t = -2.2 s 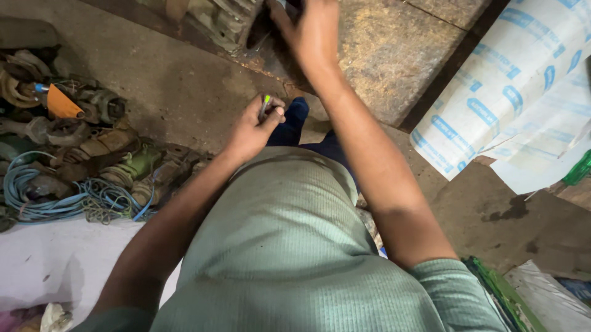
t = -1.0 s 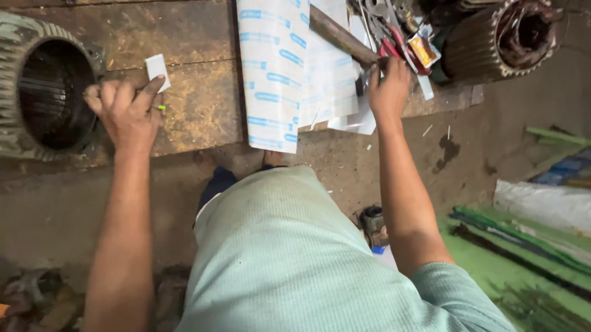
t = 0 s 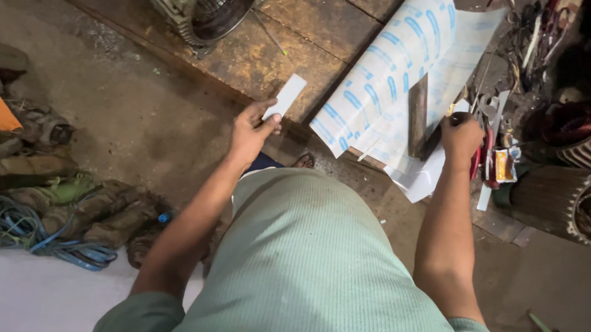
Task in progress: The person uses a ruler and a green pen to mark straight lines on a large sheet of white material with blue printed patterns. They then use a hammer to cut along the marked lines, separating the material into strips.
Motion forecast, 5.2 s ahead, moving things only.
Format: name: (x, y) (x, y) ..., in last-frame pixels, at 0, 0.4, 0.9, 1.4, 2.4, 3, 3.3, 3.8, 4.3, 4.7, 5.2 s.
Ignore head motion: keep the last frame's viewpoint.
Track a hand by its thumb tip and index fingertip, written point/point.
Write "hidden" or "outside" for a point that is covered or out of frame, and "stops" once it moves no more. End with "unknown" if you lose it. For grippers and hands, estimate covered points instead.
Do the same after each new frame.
small white paper strip: (284, 98) (304, 101) (330, 70) (348, 52) (440, 43) (462, 64) (453, 74) (441, 108) (421, 114) (349, 104) (294, 52)
brass-handled scissors: (459, 103) (480, 100) (464, 188) (434, 202) (385, 144) (402, 146) (405, 140) (422, 143) (412, 139) (454, 144) (439, 142)
left hand: (276, 115)/(273, 100) (296, 122)/(291, 115) (325, 100)/(320, 72) (360, 99)/(363, 89) (413, 77)/(401, 81) (430, 101)/(427, 62) (424, 114)/(413, 107) (416, 140)/(422, 101) (395, 138)/(402, 106) (333, 116)/(339, 100) (285, 86)/(289, 81)
right hand: (442, 111)/(454, 110) (461, 118)/(469, 113) (452, 183)/(462, 185) (445, 218)/(436, 207) (353, 193)/(354, 182) (365, 190)/(366, 181) (365, 182)/(368, 182) (382, 178)/(377, 175) (386, 168)/(379, 175) (444, 168)/(463, 165) (285, 61)/(296, 52)

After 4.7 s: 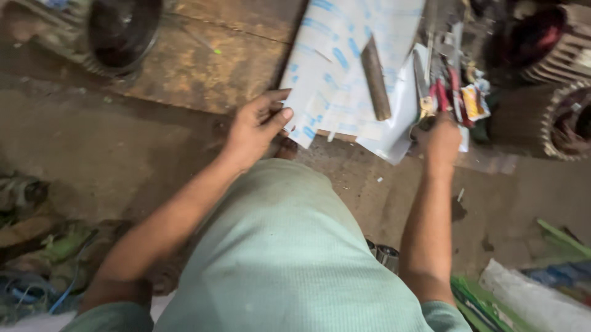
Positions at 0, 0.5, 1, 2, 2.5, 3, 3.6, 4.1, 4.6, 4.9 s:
green-capped pen: (197, 39) (197, 39) (197, 39) (197, 39) (197, 39) (197, 39) (197, 39) (211, 31) (383, 111) (332, 78)
small white paper strip: (303, 95) (225, 54) (148, 70) hidden hidden hidden (148, 28) (312, 111) hidden hidden
large white sheet with blue print: (342, 69) (342, 69) (342, 69) (342, 69) (342, 69) (342, 69) (342, 69) (339, 59) (343, 48) (334, 38)
left hand: (290, 113)/(292, 93) (233, 93)/(236, 86) (148, 68)/(150, 67) (141, 105)/(141, 95) (139, 107)/(141, 98) (139, 104)/(143, 95) (170, 82)/(168, 69) (202, 28)/(200, 21) (375, 113)/(376, 103) (330, 63)/(332, 56)
right hand: (419, 122)/(437, 114) (220, 72)/(229, 57) (152, 83)/(146, 56) unknown

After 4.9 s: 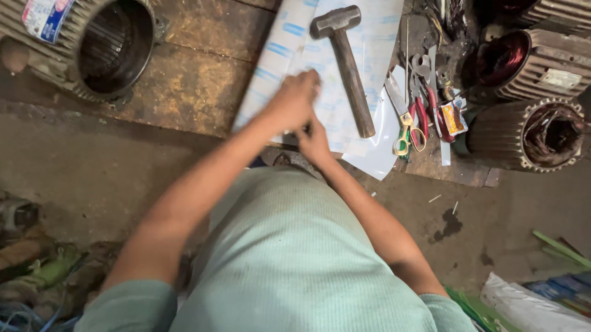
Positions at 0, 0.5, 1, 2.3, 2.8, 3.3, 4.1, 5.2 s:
green-capped pen: (308, 97) (250, 56) (245, 8) (306, 6) (338, 10) outside hidden outside
small white paper strip: hidden hidden (249, 86) (267, 102) hidden hidden hidden hidden
large white sheet with blue print: (319, 65) (288, 70) (273, 66) (292, 80) (289, 82) (285, 94) (288, 108) (288, 108)
steel ruler: hidden (300, 33) (300, 33) (347, 11) (344, 16) stops
left hand: (313, 90)/(314, 82) (262, 56)/(265, 55) (205, 36)/(196, 10) (270, 96)/(264, 70) outside outside outside (276, 24)/outside
right hand: (291, 120)/(295, 104) (272, 83)/(284, 71) (262, 43)/(276, 38) (304, 28)/(321, 23) (342, 49)/(348, 48) (310, 7)/outside outside (307, 32)/(308, 29)

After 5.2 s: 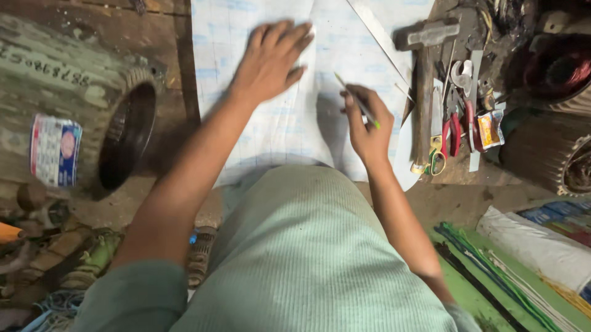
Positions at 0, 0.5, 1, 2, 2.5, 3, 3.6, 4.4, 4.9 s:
green-capped pen: (356, 101) (360, 151) (352, 151) (327, 108) (332, 149) (353, 183) (331, 213) (317, 190) (313, 188)
small white paper strip: hidden (305, 109) (308, 104) (307, 102) (307, 100) (296, 176) stops
left hand: (306, 67)/(309, 33) (302, 117)/(307, 91) (305, 109)/(311, 82) (301, 110)/(310, 82) (304, 104)/(312, 79) (295, 180)/(302, 158) (293, 184)/(299, 163) stops
right hand: (349, 97)/(349, 87) (354, 144)/(356, 134) (344, 144)/(347, 136) (320, 101)/(323, 93) (326, 144)/(327, 136) (343, 172)/(343, 163) (320, 202)/(324, 192) (308, 180)/(312, 173) (305, 180)/(309, 175)

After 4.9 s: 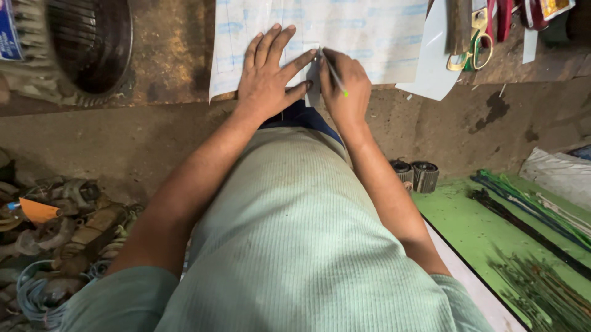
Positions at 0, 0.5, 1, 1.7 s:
green-capped pen: (333, 73) (389, 4) (317, 43) (309, 81)
large white sheet with blue print: (319, 37) (290, 13) (289, 26) (289, 26)
steel ruler: hidden outside outside (279, 41)
left hand: (308, 84)/(314, 50) (223, 5)/outside (286, 18)/outside (283, 47)/outside
right hand: (322, 63)/(326, 56) outside (318, 26)/outside (288, 87)/(303, 70)

